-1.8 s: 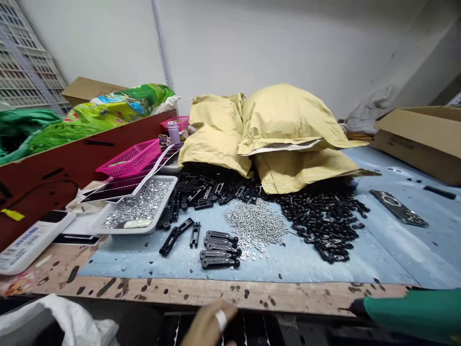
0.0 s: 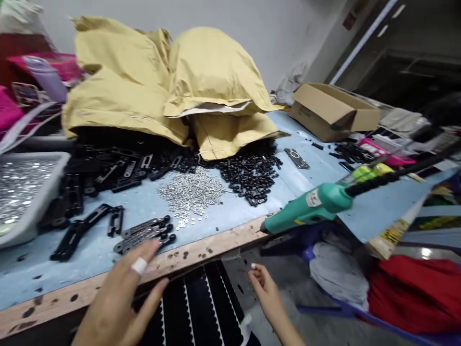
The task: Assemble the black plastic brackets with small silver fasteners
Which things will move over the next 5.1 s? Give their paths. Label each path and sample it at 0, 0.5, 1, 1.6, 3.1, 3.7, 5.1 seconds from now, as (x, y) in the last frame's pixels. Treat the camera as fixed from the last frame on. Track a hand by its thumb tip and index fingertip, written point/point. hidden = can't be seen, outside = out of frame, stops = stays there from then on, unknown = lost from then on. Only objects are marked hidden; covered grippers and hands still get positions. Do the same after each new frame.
black plastic bracket arm: (157, 245) (157, 245) (157, 245) (157, 245) (157, 245) (137, 256) (116, 265)
strip of black adhesive pads: (229, 293) (229, 293) (229, 289) (225, 301) (128, 307) (132, 306) (118, 308)
left hand: (166, 278)/(162, 243) (225, 318)/(241, 298) (221, 327)/(232, 298) (214, 319)/(228, 283) (111, 321)/(130, 304) (104, 316)/(128, 276) (88, 323)/(116, 273)
right hand: (250, 272)/(250, 268) (240, 318)/(239, 303) (234, 312)/(235, 290) (223, 298)/(222, 291) (146, 278)/(151, 289) (145, 250)/(155, 261) (131, 247)/(146, 257)

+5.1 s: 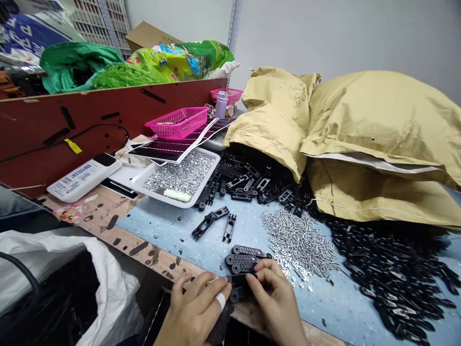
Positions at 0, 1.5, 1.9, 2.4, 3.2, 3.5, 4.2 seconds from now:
strip of black adhesive pads: (220, 322) (231, 305) (231, 297) (228, 295) (223, 292) (223, 292) (228, 295)
left hand: (203, 316)/(232, 286) (215, 299)/(241, 274) (225, 289)/(247, 267) (216, 276)/(233, 254) (215, 275)/(235, 262) (213, 275)/(234, 262) (217, 287)/(238, 259)
right hand: (250, 270)/(256, 291) (253, 258)/(251, 264) (258, 265)/(259, 256) (256, 257)/(254, 259) (248, 245)/(249, 256) (245, 249)/(247, 258) (249, 254)/(253, 259)

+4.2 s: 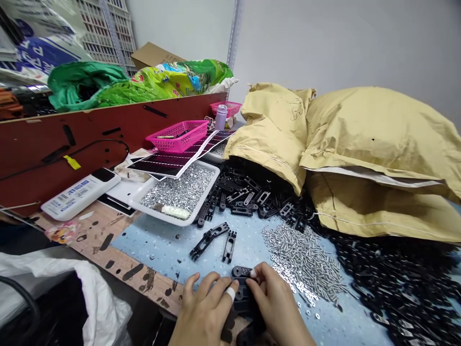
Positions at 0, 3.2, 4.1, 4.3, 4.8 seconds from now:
bunch of black plastic bracket arms: (242, 288) hidden (239, 311) (232, 318) (241, 297)
strip of black adhesive pads: (228, 329) hidden hidden hidden (181, 293)

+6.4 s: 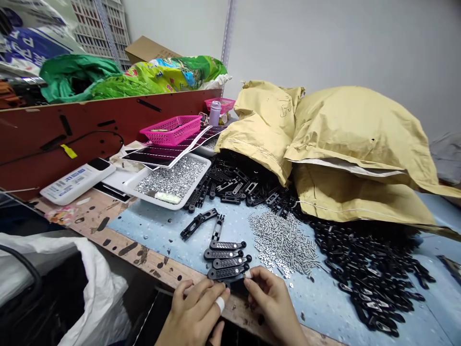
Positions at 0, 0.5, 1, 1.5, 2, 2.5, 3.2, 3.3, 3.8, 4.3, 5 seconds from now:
left hand: (217, 310)/(232, 292) (223, 312)/(237, 289) (206, 309)/(221, 288) (202, 303)/(215, 281) (200, 303)/(214, 282) (203, 295)/(221, 277) outside outside outside outside outside
right hand: (243, 276)/(244, 282) (246, 277)/(246, 277) (209, 330)/(205, 335) (234, 268)/(234, 260) (231, 267)/(228, 270) (237, 275)/(234, 267) outside outside outside outside outside

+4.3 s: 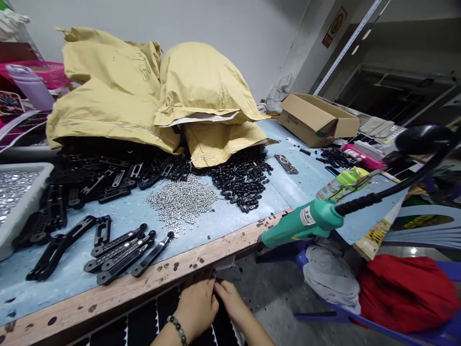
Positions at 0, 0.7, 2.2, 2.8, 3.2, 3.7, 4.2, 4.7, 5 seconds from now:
strip of black adhesive pads: (222, 317) (224, 311) (242, 281) (210, 301) (147, 309) (88, 282) (99, 275) (106, 271) (92, 278)
left hand: (213, 295)/(216, 277) (214, 297)/(217, 273) (222, 297)/(226, 285) (209, 277)/(228, 282) (153, 316)/(167, 282) (79, 318)/(94, 285) (90, 308)/(111, 271) (91, 301)/(112, 266) (86, 298)/(105, 267)
right hand: (214, 282)/(214, 294) (217, 271)/(211, 281) (249, 263)/(245, 276) (200, 315)/(207, 282) (172, 298)/(164, 295) (119, 247)/(135, 254) (123, 247)/(133, 255) (130, 246)/(136, 251) (131, 247)/(140, 244)

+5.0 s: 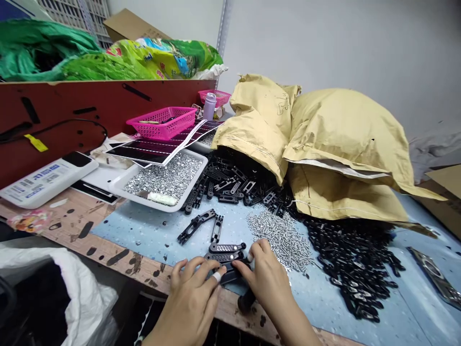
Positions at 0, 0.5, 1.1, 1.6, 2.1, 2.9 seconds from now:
strip of black adhesive pads: (228, 278) (212, 281) (226, 283) outside outside (194, 308)
left hand: (210, 285)/(227, 267) (205, 289)/(225, 266) (203, 317)/(230, 304) outside/(203, 333) outside (196, 302)/(208, 272)
right hand: (239, 258)/(247, 261) (224, 278)/(217, 270) (239, 271)/(239, 287) outside/(196, 340) outside (244, 265)/(248, 278)

